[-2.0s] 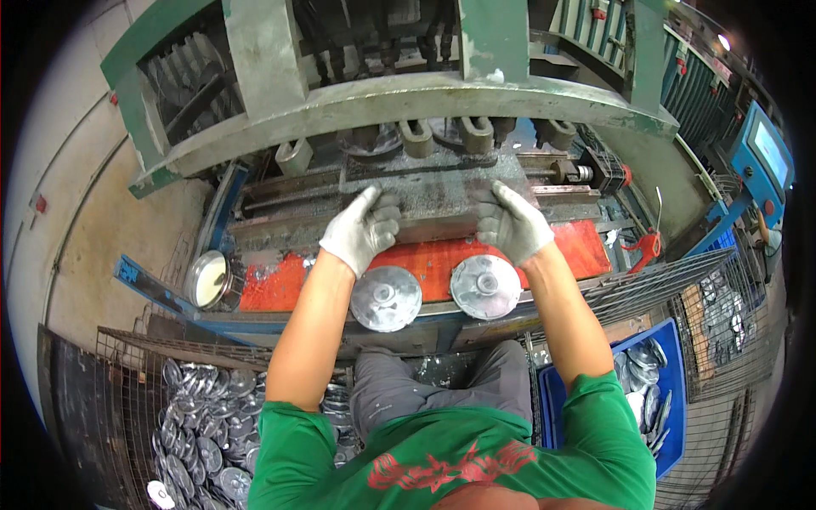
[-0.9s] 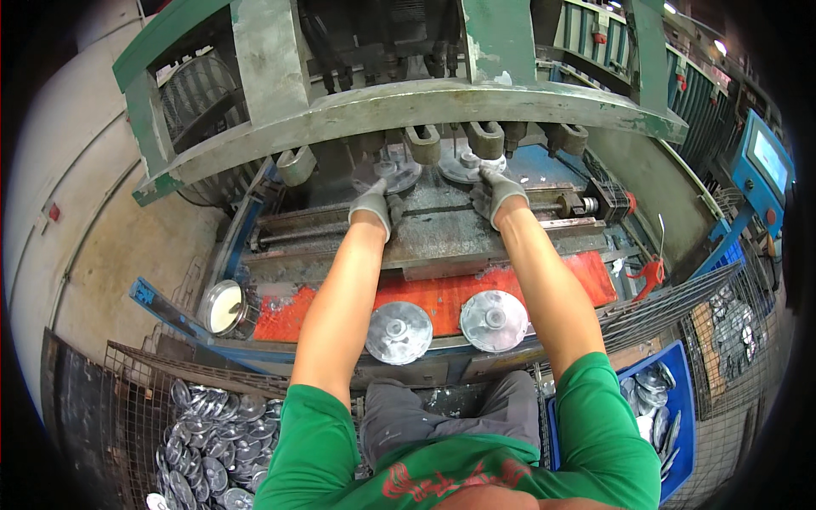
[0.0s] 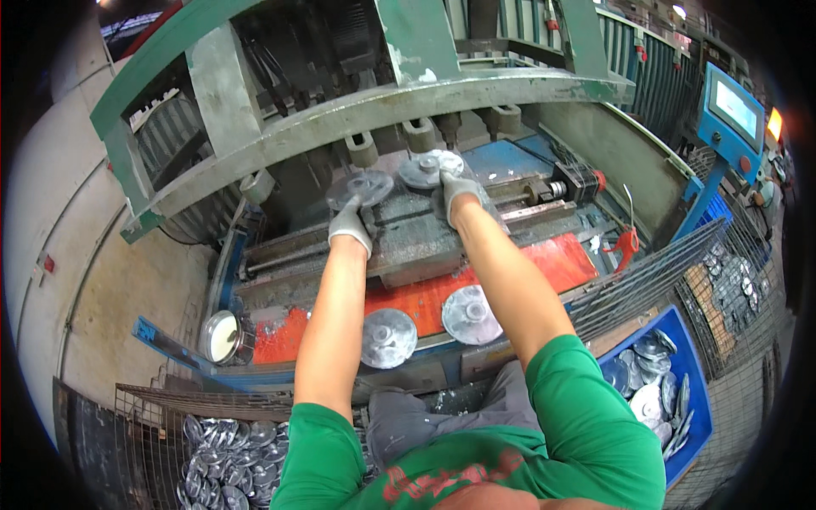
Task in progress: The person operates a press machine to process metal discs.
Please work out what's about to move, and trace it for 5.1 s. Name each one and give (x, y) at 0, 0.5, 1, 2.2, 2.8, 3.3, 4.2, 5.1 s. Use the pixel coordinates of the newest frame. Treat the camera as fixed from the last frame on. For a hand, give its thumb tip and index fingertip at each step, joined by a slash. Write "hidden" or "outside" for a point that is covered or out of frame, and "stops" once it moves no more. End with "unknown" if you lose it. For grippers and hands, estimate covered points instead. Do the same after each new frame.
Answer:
silver metal disc: (360, 190) (385, 181) (453, 225) hidden hidden hidden hidden hidden
silver metal disc: (431, 170) (454, 158) (504, 221) hidden hidden hidden hidden hidden
silver metal disc: (386, 338) (386, 338) (386, 338) (397, 335) (373, 180) stops
silver metal disc: (473, 314) (473, 314) (473, 314) (495, 317) (453, 165) stops
left hand: (361, 195)/(362, 199) (385, 187)/(384, 192) (447, 241)/(444, 251) (390, 348)/(397, 349) (374, 183)/(375, 192) (363, 183)/(371, 193) (358, 354)/(341, 332) (265, 468)/(282, 480)
right hand: (440, 168)/(447, 183) (462, 156)/(457, 162) (517, 245)/(500, 246) (519, 328)/(512, 332) (461, 164)/(460, 169) (455, 171)/(449, 178) (541, 287)/(535, 317) (455, 373)/(463, 379)

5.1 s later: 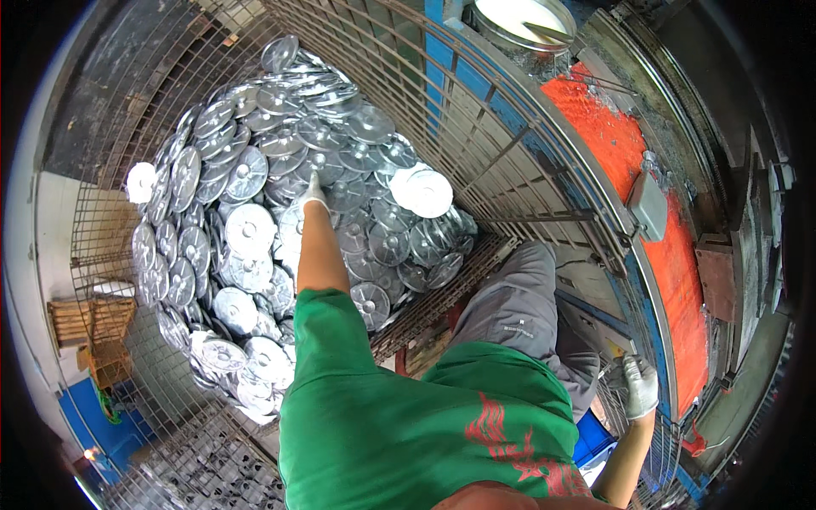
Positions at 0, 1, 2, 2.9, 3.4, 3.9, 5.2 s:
silver metal disc: (785, 229) (785, 229) (785, 229) (785, 229) (785, 229) (785, 229) (774, 281)
silver metal disc: (783, 286) (783, 286) (783, 286) (783, 286) (783, 286) (783, 286) (776, 305)
silver metal disc: hidden hidden (334, 224) (666, 263) (662, 264) stops
silver metal disc: hidden hidden (360, 210) (690, 319) (683, 317) stops
silver metal disc: hidden hidden (389, 231) (677, 345) (666, 336) (672, 357) (672, 357)
left hand: (314, 172)/(316, 193) (364, 160)/(362, 183) (343, 229)/(355, 223) (672, 317)/(688, 313) (639, 342)/(677, 314) (771, 191)/(764, 203) (764, 256)/(757, 254)
right hand: (629, 357)/(622, 364) (604, 374)/(607, 376) (590, 375)/(600, 372) (630, 418)/(629, 398) (668, 350)/(652, 339) (770, 319)/(758, 298) (778, 299)/(777, 280)

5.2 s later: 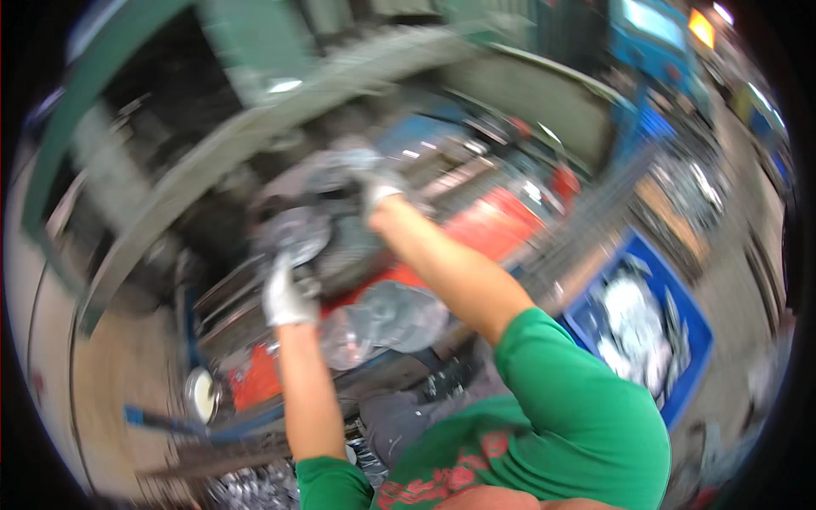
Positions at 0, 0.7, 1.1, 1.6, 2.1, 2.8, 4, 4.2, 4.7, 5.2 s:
silver metal disc: (344, 171) (631, 286) hidden hidden hidden hidden hidden hidden hidden hidden
silver metal disc: (347, 335) (347, 335) (347, 335) (346, 335) (318, 352) (256, 281) (262, 215) stops
silver metal disc: (418, 321) (418, 321) (418, 321) (415, 318) (439, 297) (334, 168) stops
left hand: (285, 251)/(288, 258) (474, 364)/(479, 370) (336, 379)/(361, 378) (338, 352)/(351, 357) (314, 374)/(317, 369) (253, 302)/(260, 301) (256, 218)/(268, 226) (256, 223)/(266, 228) (230, 270)/(244, 284) (317, 377)/(299, 379)
right hand: (341, 168)/(330, 172) (652, 300)/(642, 292) (522, 315)/(515, 320) (443, 286)/(444, 304) (458, 300)/(463, 314) (346, 163)/(346, 173) (337, 167)/(333, 177) (334, 167)/(335, 176) (384, 164)/(380, 197) (407, 307)/(422, 275)

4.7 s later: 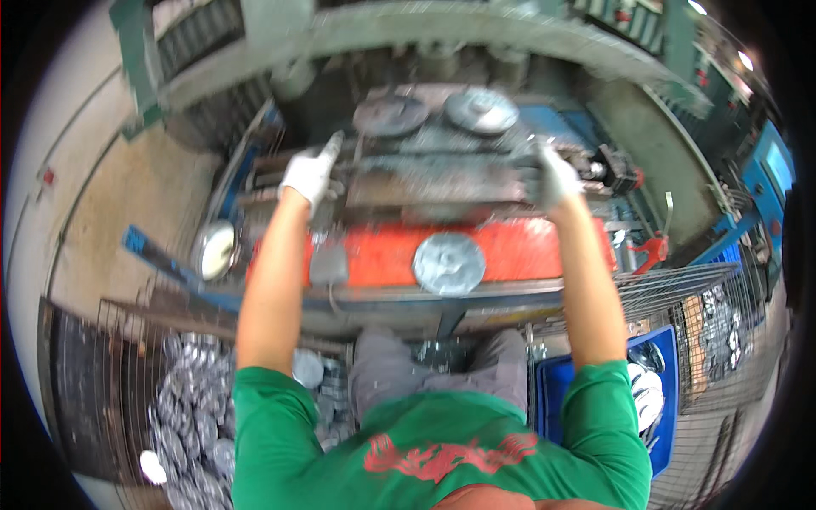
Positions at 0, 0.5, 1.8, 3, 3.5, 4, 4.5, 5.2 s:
silver metal disc: (390, 116) (390, 116) (390, 116) (390, 116) (390, 116) (390, 116) (390, 111) (396, 100)
silver metal disc: (449, 263) (450, 261) (472, 259) (489, 268) (488, 269) (487, 268) (486, 275) (486, 275)
silver metal disc: hidden hidden (220, 449) (403, 278) (414, 271) stops
left hand: (342, 138)/(342, 160) (361, 285)/(339, 276) (224, 444)/(231, 452) (389, 293)/(394, 296) (413, 291)/(420, 297) (398, 295)/(412, 301) (384, 110)/(388, 122) (400, 100)/(399, 111)
right hand: (541, 136)/(518, 162) (477, 270)/(503, 251) (482, 254)/(485, 249) (495, 284)/(488, 292) (495, 288)/(489, 299) (509, 282)/(497, 300) (488, 114)/(482, 124) (494, 102)/(493, 110)

